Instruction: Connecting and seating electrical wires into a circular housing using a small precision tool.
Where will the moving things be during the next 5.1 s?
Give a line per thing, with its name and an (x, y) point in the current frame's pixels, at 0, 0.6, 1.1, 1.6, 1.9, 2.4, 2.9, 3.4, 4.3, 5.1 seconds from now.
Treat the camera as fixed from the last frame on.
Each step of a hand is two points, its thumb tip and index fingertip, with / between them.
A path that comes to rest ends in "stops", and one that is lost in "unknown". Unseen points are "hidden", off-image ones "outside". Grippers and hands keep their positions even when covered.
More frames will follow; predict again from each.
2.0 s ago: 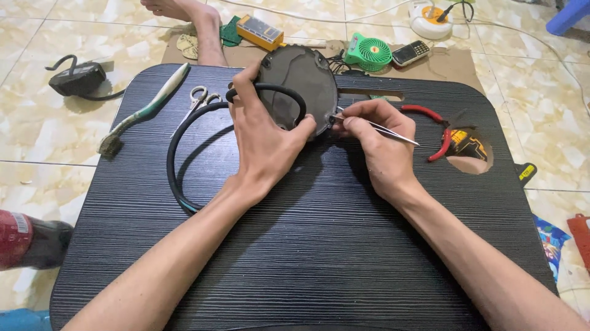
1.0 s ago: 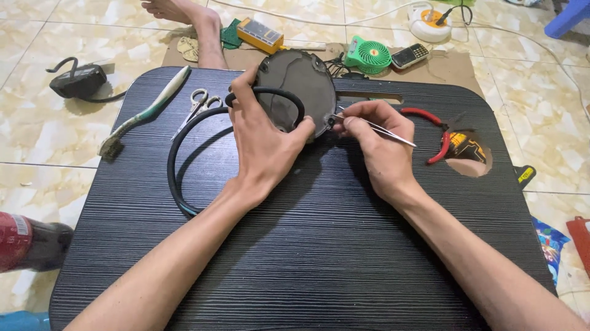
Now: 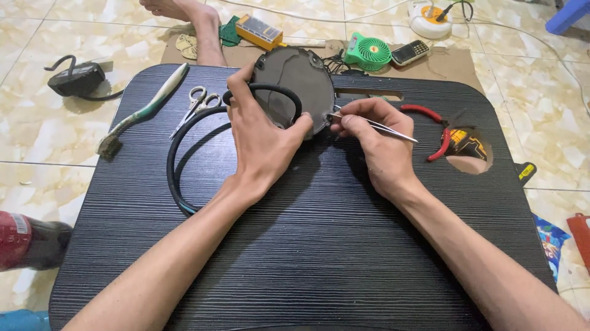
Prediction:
silver metal tweezers: (373, 123) (371, 126) (350, 150) (359, 158) (387, 124) (386, 120) (384, 111) stops
left hand: (302, 116)/(255, 67) (301, 116)/(254, 67) (303, 117)/(256, 67) (302, 114)/(254, 66) (303, 115)/(260, 66) (304, 117)/(273, 53) stops
right hand: (347, 120)/(344, 112) (343, 122)/(341, 112) (331, 146)/(328, 133) (338, 155)/(332, 142) (362, 117)/(347, 95) (348, 124)/(348, 116) (345, 118)/(346, 110) stops

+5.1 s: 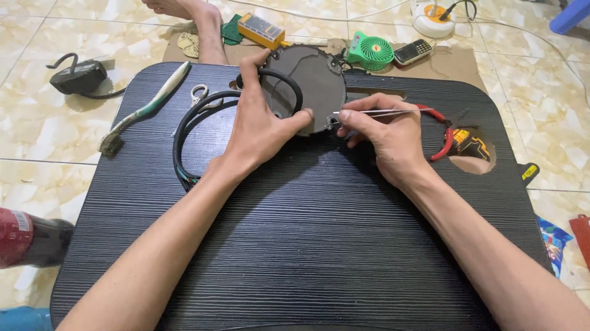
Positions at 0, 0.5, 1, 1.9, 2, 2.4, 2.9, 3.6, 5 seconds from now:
silver metal tweezers: (383, 112) (388, 110) (392, 113) (396, 111) (397, 110) (398, 108) (397, 114) (393, 119) (387, 120)
left hand: (304, 113)/(270, 53) (312, 113)/(266, 64) (291, 76)/(259, 65) (310, 96)/(278, 59) (308, 95)/(280, 61) (314, 99)/(273, 60) (307, 109)/(276, 46) stops
right hand: (344, 117)/(345, 112) (349, 112)/(353, 105) (353, 114)/(358, 110) (356, 113)/(367, 108) (360, 111)/(370, 106) (362, 109)/(371, 112) (363, 109)/(374, 112) (356, 113)/(370, 118) (352, 119)/(367, 123)

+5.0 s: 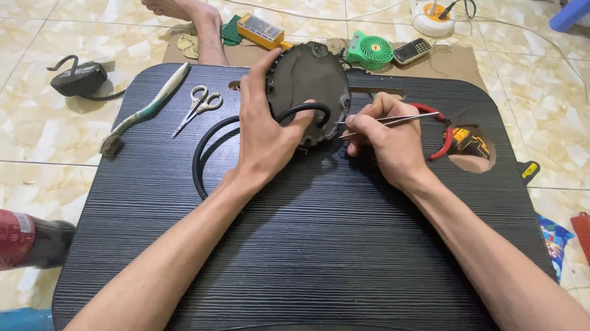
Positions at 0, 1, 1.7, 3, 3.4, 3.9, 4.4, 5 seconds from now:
silver metal tweezers: (388, 121) (383, 125) stops
left hand: (310, 110)/(278, 50) (305, 109)/(274, 52) (302, 106)/(268, 55) (305, 104)/(269, 51) (303, 103)/(265, 55) stops
right hand: (352, 121)/(367, 125) (347, 126)/(360, 131) (349, 121)/(360, 128) (348, 123)/(359, 126) (350, 120)/(361, 125) (345, 124)/(354, 127) (347, 123)/(353, 126) (349, 119)/(357, 123)

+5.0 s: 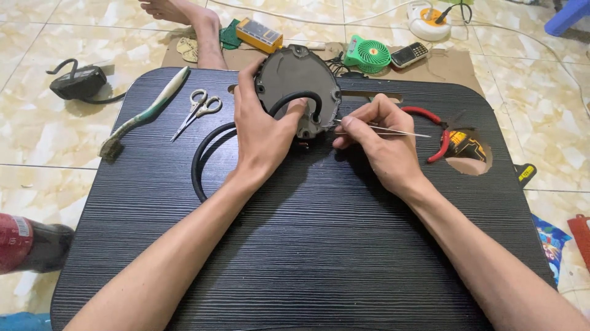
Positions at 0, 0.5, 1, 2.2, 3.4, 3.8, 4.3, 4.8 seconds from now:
silver metal tweezers: (378, 131) (374, 131) (376, 134) (410, 104) (407, 111) (371, 134) stops
left hand: (301, 104)/(264, 61) (301, 104)/(262, 61) (301, 104)/(262, 61) (297, 104)/(257, 58) (285, 90)/(256, 61) stops
right hand: (347, 121)/(355, 126) (342, 124)/(348, 126) (341, 129)/(350, 132) (430, 69)/(371, 93) (396, 81)/(371, 79) (337, 135)/(344, 126) (338, 135)/(343, 132) (338, 133)/(345, 131)

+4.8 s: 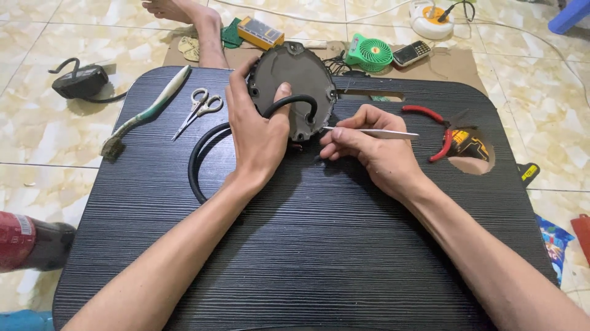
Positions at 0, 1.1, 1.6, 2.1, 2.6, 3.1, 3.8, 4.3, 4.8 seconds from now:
silver metal tweezers: (371, 132) (361, 145) (360, 147) (364, 146) (367, 146) (365, 142) (366, 143) (369, 143) (378, 133)
right hand: (338, 133)/(345, 131) (327, 141)/(334, 138) (329, 141)/(334, 140) (331, 138)/(340, 132) (334, 139)/(340, 138) (332, 136)/(339, 134) (336, 138)/(343, 135) (336, 137)/(343, 134) (347, 123)/(359, 117)

